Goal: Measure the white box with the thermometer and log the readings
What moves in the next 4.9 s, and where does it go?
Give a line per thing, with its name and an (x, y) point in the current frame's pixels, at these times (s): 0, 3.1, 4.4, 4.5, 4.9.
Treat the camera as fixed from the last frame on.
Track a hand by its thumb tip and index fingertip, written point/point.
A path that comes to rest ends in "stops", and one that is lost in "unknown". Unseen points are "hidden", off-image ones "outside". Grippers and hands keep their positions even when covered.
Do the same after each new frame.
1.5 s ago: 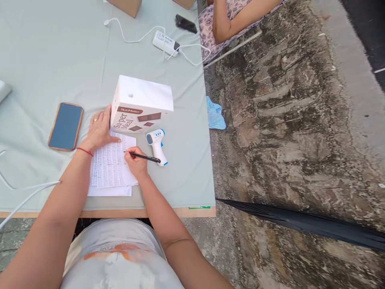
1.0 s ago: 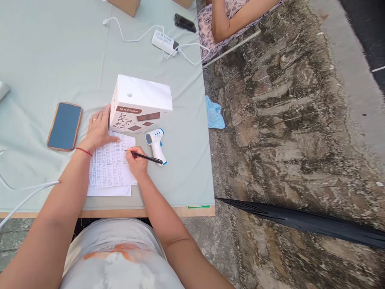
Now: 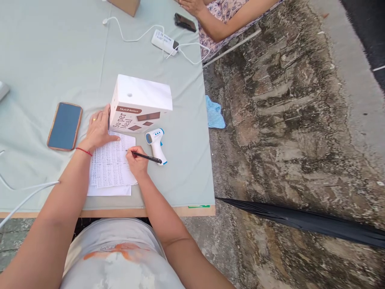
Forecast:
white Super Meal box: (140, 105) (131, 94) (138, 109) (139, 108) (140, 106)
white and blue infrared thermometer: (156, 145) (141, 136) (157, 145) stops
black pen: (144, 157) (117, 158) (115, 159) (113, 153) (152, 158)
left hand: (118, 140)/(112, 106) (113, 115)/(111, 107) (119, 127)/(112, 110) unknown
right hand: (127, 151)/(128, 153) (135, 137)/(135, 141) (127, 153)/(122, 149) (127, 154)/(123, 154) (130, 152)/(133, 154)

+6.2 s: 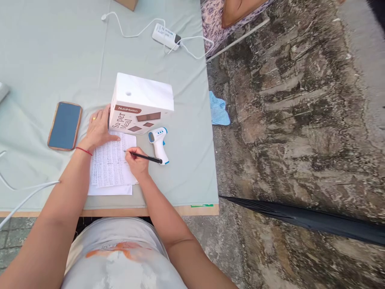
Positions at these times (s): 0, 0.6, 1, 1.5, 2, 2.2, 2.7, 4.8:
white Super Meal box: (140, 104) (140, 104) (140, 104) (140, 104) (140, 104) (140, 104) (141, 101) (133, 93)
white and blue infrared thermometer: (159, 144) (159, 144) (159, 144) (159, 144) (159, 144) (159, 144) (159, 144) (141, 134)
black pen: (144, 157) (144, 157) (147, 157) (145, 157) (147, 157) (145, 157) (138, 164) (122, 157)
left hand: (118, 140)/(114, 108) (118, 140)/(114, 107) (117, 139)/(114, 108) (118, 140)/(114, 108) (118, 140)/(114, 108) (118, 136)/(114, 109) (120, 125)/(114, 107) (116, 117)/(111, 107)
right hand: (126, 153)/(126, 154) (126, 153)/(127, 154) (128, 153)/(128, 154) (127, 152)/(128, 154) (128, 152)/(130, 154) (128, 152)/(129, 154) (138, 151)/(134, 148) (134, 137)/(133, 138)

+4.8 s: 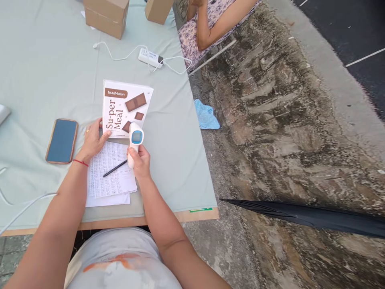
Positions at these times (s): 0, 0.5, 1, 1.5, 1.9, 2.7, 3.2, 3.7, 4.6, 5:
white Super Meal box: (126, 108) (126, 108) (133, 118) (135, 116) stops
white and blue infrared thermometer: (135, 144) (146, 146) (152, 150) (154, 154) stops
black pen: (115, 168) (115, 168) (115, 168) (148, 149) (139, 168) (138, 168) (139, 168) (140, 168) (142, 167) (143, 169)
left hand: (112, 130)/(107, 121) (112, 130)/(106, 122) (114, 140)/(111, 123) (116, 153)/(110, 120) (117, 154)/(110, 120) (118, 153)/(110, 120) (117, 153)/(110, 120) (118, 152)/(110, 120) (115, 145)/(111, 121) (116, 141)/(111, 121)
right hand: (129, 148)/(129, 149) (138, 152)/(139, 147) (145, 156)/(146, 150) (134, 162)/(135, 163) (124, 163)/(126, 167) (123, 164)/(125, 168) (124, 164)/(126, 167) (124, 164)/(126, 167) (127, 163)/(128, 166) (128, 163)/(129, 166)

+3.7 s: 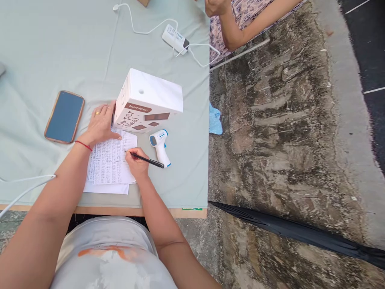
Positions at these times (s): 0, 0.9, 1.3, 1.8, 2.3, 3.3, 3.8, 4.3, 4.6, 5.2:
white Super Meal box: (148, 101) (147, 101) (147, 100) (140, 91) (137, 89) (138, 91) (138, 90) (143, 98) (146, 101) (148, 100)
white and blue infrared thermometer: (160, 147) (160, 147) (160, 147) (158, 140) (154, 134) (144, 131) (163, 139) (157, 140) (157, 143) (158, 147)
black pen: (145, 159) (148, 159) (148, 161) (121, 152) (121, 152) (121, 152) (121, 152) (121, 152) (121, 152) (157, 165)
left hand: (120, 139)/(117, 101) (119, 130)/(118, 102) (121, 126)/(118, 103) (119, 113)/(115, 101) (118, 112)/(114, 102) (119, 115)/(115, 102) (119, 115)/(114, 101) unknown
right hand: (126, 152)/(127, 156) (129, 151)/(129, 155) (130, 152)/(130, 155) (147, 152)/(147, 142) (149, 139)/(144, 143) (138, 134)/(134, 139) (155, 144)/(149, 146) (151, 146)/(157, 142) (150, 148)/(153, 143) (136, 155)/(138, 156)

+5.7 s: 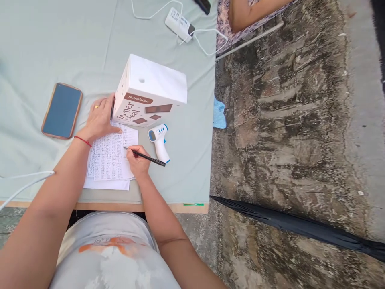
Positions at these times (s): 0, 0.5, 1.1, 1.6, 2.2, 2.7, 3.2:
black pen: (146, 157) (145, 156) (145, 156) (146, 156) (146, 155) (148, 156) (163, 166)
right hand: (127, 148)/(127, 151) (127, 149)/(126, 151) (127, 149)/(127, 152) (128, 149)/(128, 152) (128, 148)/(128, 151) (131, 149)/(130, 151) (145, 151)/(142, 153)

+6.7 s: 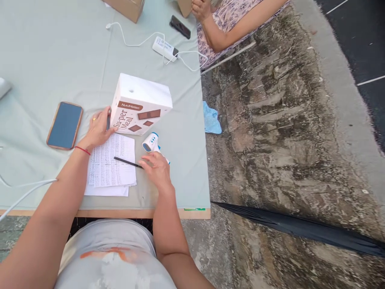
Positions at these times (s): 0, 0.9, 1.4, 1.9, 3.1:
black pen: (129, 162) (146, 164) stops
right hand: (142, 160)/(141, 157) (128, 157)/(130, 159) stops

